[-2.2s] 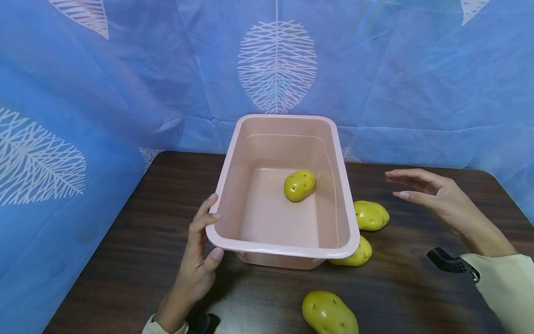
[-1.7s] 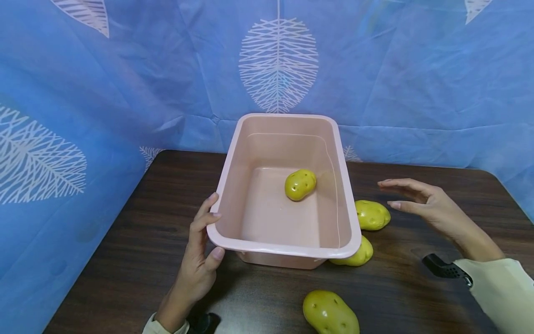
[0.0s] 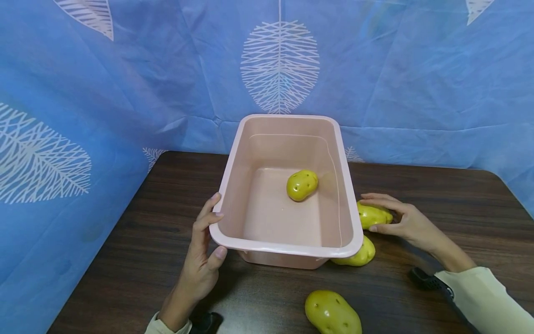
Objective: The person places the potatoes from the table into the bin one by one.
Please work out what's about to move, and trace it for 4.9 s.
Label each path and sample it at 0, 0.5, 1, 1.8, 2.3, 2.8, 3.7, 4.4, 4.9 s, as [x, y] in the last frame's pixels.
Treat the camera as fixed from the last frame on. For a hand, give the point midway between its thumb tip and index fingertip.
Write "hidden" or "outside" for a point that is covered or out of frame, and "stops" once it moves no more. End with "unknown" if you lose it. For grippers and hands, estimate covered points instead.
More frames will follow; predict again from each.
yellow potato: [373, 216] [373, 217] [373, 217] [375, 217] [376, 216] [381, 214] [387, 207] [397, 198] [403, 191]
right hand: [374, 213] [370, 217] [371, 217] [375, 216] [378, 215] [383, 213] [390, 208] [400, 199] [405, 192]

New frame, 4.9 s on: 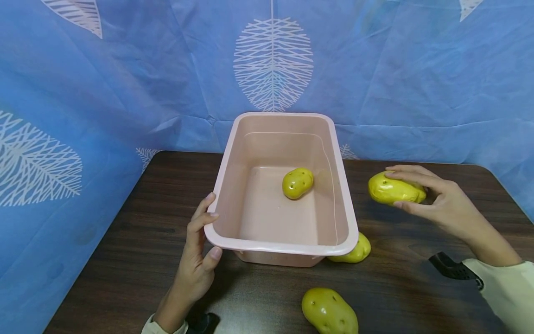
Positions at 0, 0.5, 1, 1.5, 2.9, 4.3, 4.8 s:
yellow potato: [396, 188] [396, 185] [400, 181] [400, 175] [392, 156] [371, 143] [359, 141]
right hand: [399, 189] [400, 187] [402, 183] [403, 179] [396, 160] [374, 147] [363, 145]

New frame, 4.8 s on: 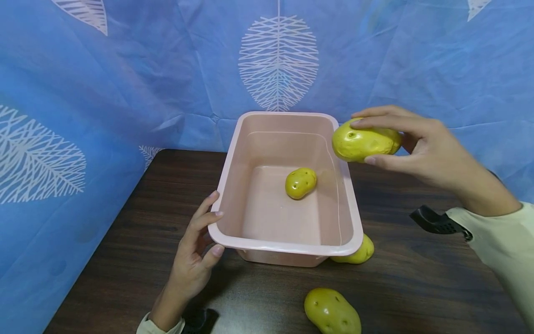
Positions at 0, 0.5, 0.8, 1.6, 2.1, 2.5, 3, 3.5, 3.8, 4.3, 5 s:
yellow potato: [366, 140] [352, 135] [340, 132] [323, 123] [316, 116] [307, 113] [294, 112] [281, 117] [275, 117] [272, 124] [270, 127]
right hand: [370, 144] [355, 137] [345, 132] [325, 119] [313, 111] [303, 108] [287, 108] [275, 112] [272, 111] [270, 118] [268, 120]

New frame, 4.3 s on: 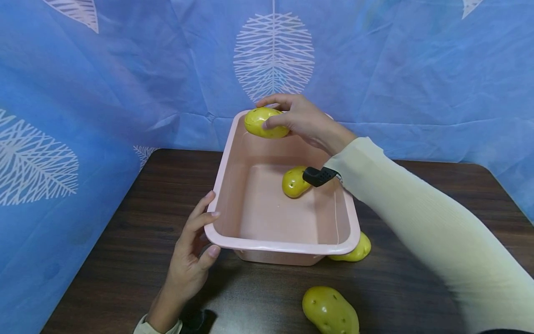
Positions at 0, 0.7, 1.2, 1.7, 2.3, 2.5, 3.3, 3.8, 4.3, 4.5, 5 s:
yellow potato: [267, 122] [265, 126] [265, 130] [264, 138] [264, 142] [265, 143] [274, 194] stops
right hand: [266, 116] [264, 118] [264, 124] [265, 131] [264, 135] [265, 136] [267, 132] [271, 128] [277, 127] [278, 128] [284, 129]

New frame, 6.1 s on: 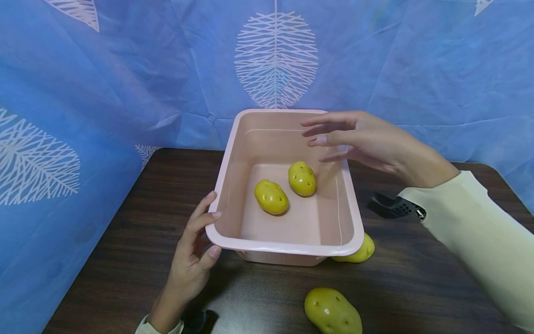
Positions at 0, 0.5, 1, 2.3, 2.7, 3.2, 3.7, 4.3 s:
right hand: [313, 132] [330, 143] [347, 148] [378, 181] [376, 195] [372, 210] [365, 224] [355, 242]

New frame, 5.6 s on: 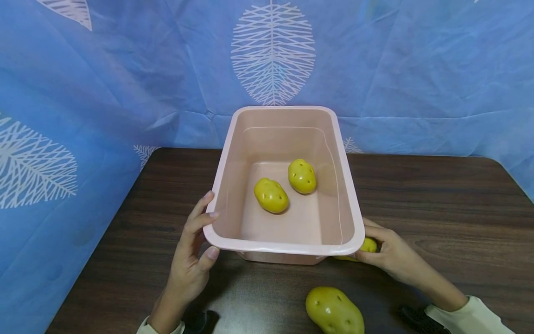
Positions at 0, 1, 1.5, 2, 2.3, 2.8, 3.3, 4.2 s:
yellow potato: [363, 248] [363, 249] [364, 251] [364, 252] [365, 252] [370, 247] [376, 240] [387, 227]
right hand: [354, 245] [353, 246] [355, 248] [359, 251] [361, 252] [366, 247] [374, 242] [389, 232]

